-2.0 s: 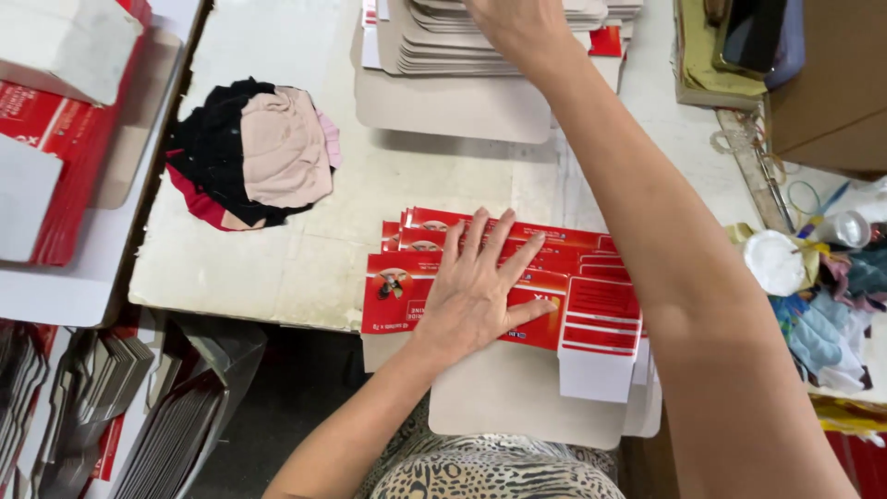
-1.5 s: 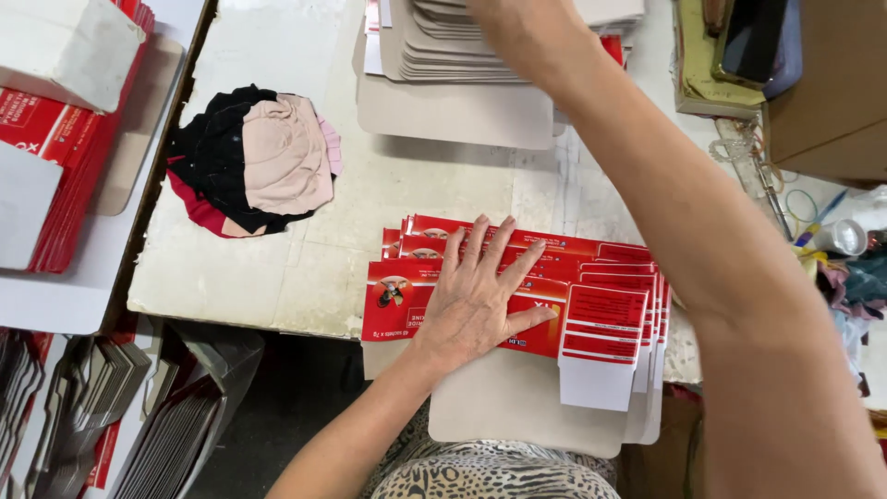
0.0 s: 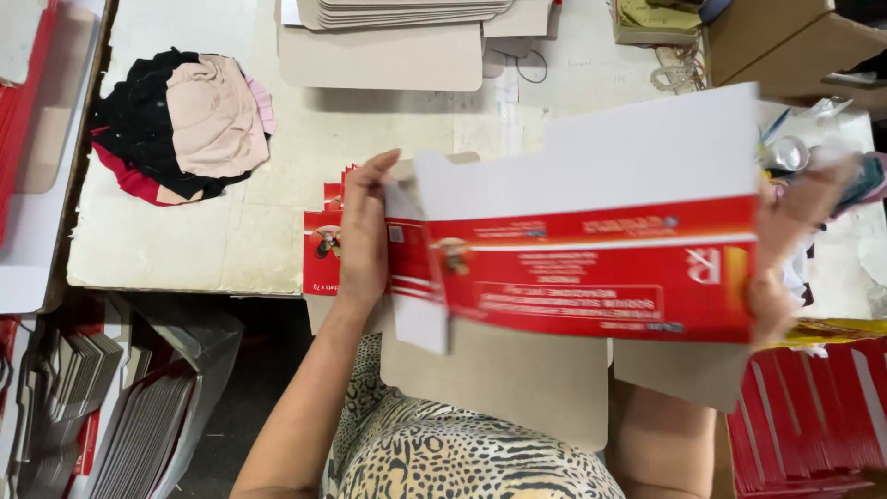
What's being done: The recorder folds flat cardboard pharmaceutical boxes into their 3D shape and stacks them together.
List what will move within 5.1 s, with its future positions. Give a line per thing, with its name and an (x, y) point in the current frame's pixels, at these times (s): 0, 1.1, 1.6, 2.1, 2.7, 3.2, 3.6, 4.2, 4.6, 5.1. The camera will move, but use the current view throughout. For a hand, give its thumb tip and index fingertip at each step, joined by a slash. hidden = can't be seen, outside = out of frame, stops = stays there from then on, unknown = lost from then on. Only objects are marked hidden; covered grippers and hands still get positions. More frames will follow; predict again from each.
red and white medicine carton: (554, 277) (458, 262) (472, 258) (495, 268) (489, 267) (494, 264) (491, 268) (489, 262) (481, 278) (482, 290)
left hand: (385, 202)/(389, 155) (338, 230)/(293, 164) (390, 215)/(348, 146) (456, 282)/(383, 207) (453, 283)/(383, 205) (453, 281)/(384, 207) (454, 280)/(386, 222) (452, 273)/(383, 236) (456, 284)/(407, 234) (494, 204)/(516, 152)
right hand: (703, 275)/(783, 157) (540, 255)/(628, 196) (536, 253)/(624, 194) (577, 236)/(669, 171) (753, 215)/(740, 189) (646, 210)/(631, 198) (686, 219)/(695, 220) (427, 212)/(384, 194) (571, 243)/(598, 217) (638, 245)/(762, 211)

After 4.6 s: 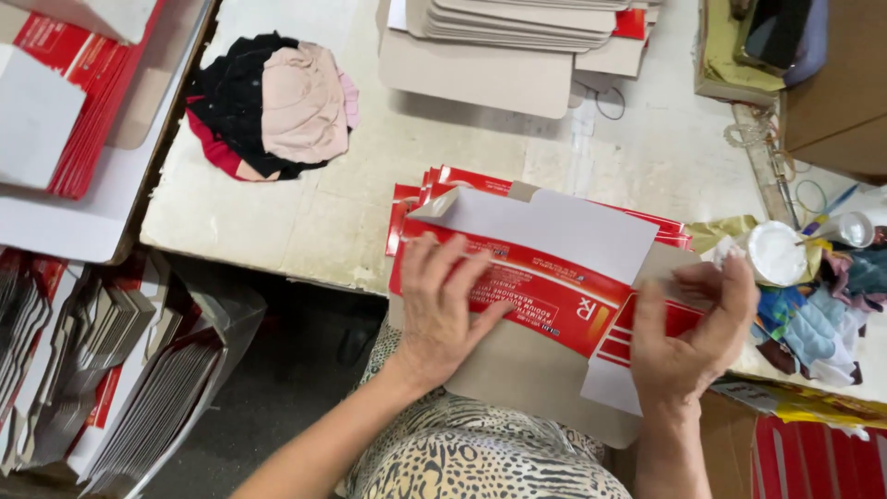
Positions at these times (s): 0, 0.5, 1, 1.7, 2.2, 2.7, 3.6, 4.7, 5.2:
red and white medicine carton: (541, 298) (543, 310) (561, 323) (577, 336) (516, 281) (402, 188) stops
red and white medicine carton: hidden hidden hidden hidden hidden outside (561, 6) (640, 291) (606, 309)
left hand: (511, 300)/(479, 244) (574, 230)/(602, 182) (592, 353)/(561, 349) (616, 329)/(591, 312) (532, 243)/(534, 193) (559, 264)/(545, 192) (550, 261)/(537, 200) (491, 215)/(476, 150) (468, 221)/(473, 170)
right hand: (634, 278)/(672, 257) (710, 291)/(843, 276) (600, 276)/(628, 163) (625, 290)/(616, 179) (612, 239)/(623, 191) outside (502, 97)/outside (821, 295)/outside (825, 325)/(827, 238)

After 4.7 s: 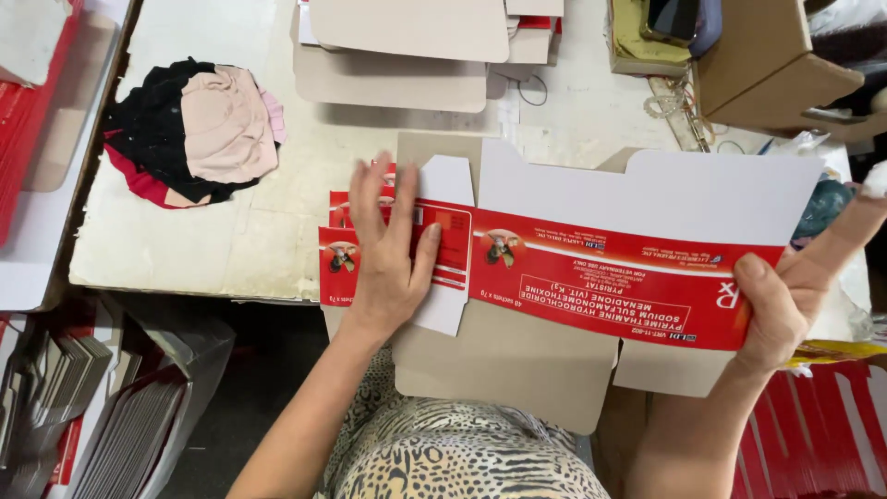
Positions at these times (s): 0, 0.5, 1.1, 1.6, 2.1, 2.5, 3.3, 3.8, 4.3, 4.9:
red and white medicine carton: (582, 277) (547, 288) (475, 274) (495, 257) (538, 258) (521, 272) (501, 268) (471, 284) (493, 296) (521, 306)
left hand: (433, 220)/(408, 159) (409, 229)/(411, 178) (309, 232)/(376, 209) (384, 230)/(334, 152) (456, 293)/(400, 213) (452, 292)/(400, 216) (455, 284)/(398, 237) (451, 285)/(386, 244) (534, 223)/(541, 164) (532, 353)/(509, 348)
right hand: (745, 261)/(871, 195) (745, 290)/(746, 206) (607, 243)/(691, 204) (548, 268)/(643, 224) (564, 263)/(689, 205) (640, 237)/(674, 196) (607, 219)/(599, 195) (478, 268)/(436, 232) (626, 267)/(729, 247) (544, 272)/(546, 164)

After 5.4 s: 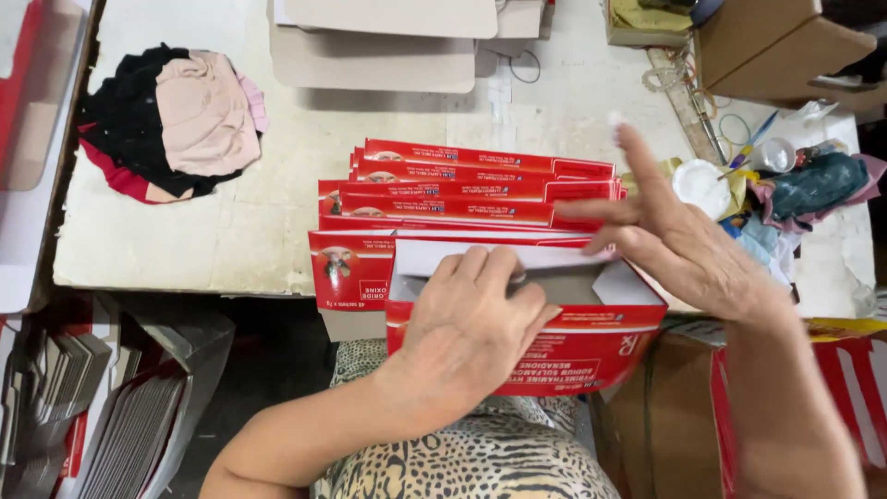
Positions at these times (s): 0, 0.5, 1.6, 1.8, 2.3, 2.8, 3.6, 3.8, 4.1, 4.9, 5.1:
red and white medicine carton: (527, 319) (468, 269) (335, 204) stops
red and white medicine carton: hidden outside outside (422, 104) (470, 188) (566, 282) (470, 263) (474, 264) (491, 271) stops
left hand: (549, 321)/(522, 312) (470, 238)/(466, 188) (499, 259)/(477, 180) (490, 255)/(465, 192) (422, 231)/(410, 186) (406, 210)/(384, 148) (378, 230)/(317, 153) (375, 222)/(327, 160) (438, 290)/(381, 215) (447, 291)/(392, 213) (448, 291)/(389, 214)
right hand: (599, 238)/(608, 147) (559, 211)/(561, 164) outside (387, 181)/(293, 150) (609, 120)/(704, 26) (724, 217)/(765, 147) (536, 246)/(618, 185) (541, 247)/(625, 187) (555, 246)/(652, 187) (726, 227)/(721, 195) (669, 224)/(664, 198)

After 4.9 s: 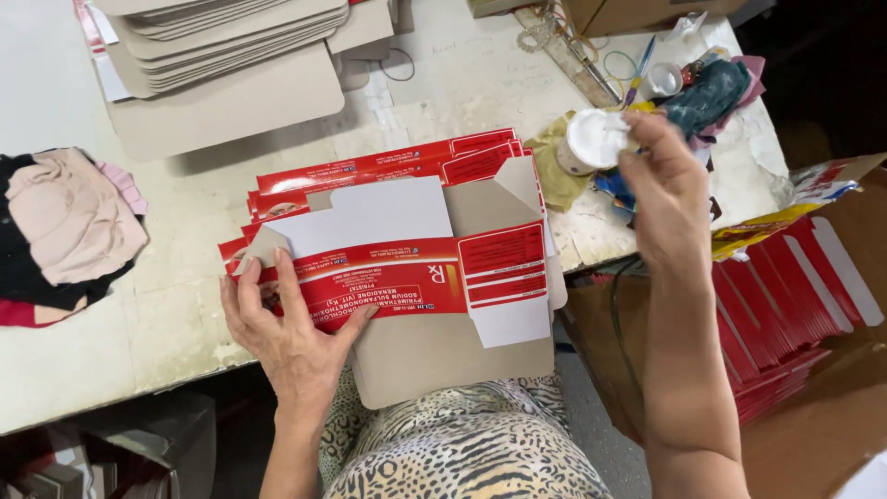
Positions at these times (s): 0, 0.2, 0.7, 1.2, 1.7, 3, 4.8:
red and white medicine carton: (416, 277) (413, 281) (407, 280) (411, 281) (369, 315) (412, 357) (230, 328)
left hand: (375, 312)/(282, 258) (375, 312)/(280, 260) (371, 313)/(269, 277) (364, 309)/(278, 295) (359, 321)/(274, 305) (428, 351)/(401, 342) (421, 291)/(372, 209)
right hand: (617, 167)/(598, 138) (557, 182)/(542, 160) (540, 195)/(524, 183) (341, 264)/(285, 255) (432, 261)/(410, 237) (446, 276)/(382, 180) outside

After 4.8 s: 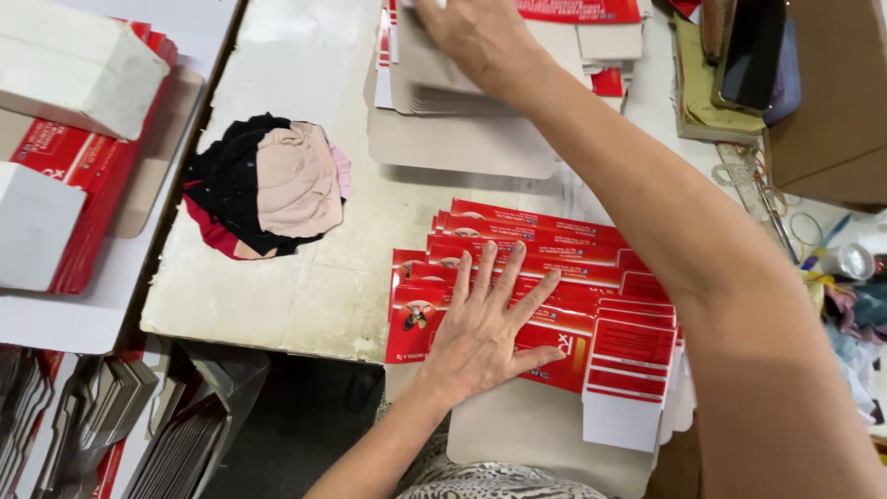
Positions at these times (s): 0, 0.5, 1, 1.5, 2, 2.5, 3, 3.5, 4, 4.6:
red and white medicine carton: (520, 35) (527, 303) (662, 343) (639, 384) (538, 356) (529, 345) (550, 349) stops
left hand: (564, 360)/(557, 271) (488, 339)/(480, 281) (478, 288)/(457, 226) (473, 302)/(465, 238) (368, 276)/(435, 276) (421, 287)/(399, 225) (504, 358)/(443, 282) (499, 356)/(442, 280) (504, 352)/(438, 281) (504, 346)/(445, 296)
right hand: (444, 38)/(417, 1) (585, 288)/(614, 214) outside/(878, 333) (777, 366)/(784, 314) (621, 346)/(765, 320) (597, 325)/(714, 300) (629, 326)/(743, 281) (823, 336)/(795, 305) (725, 320)/(706, 302) (703, 321)/(701, 311)

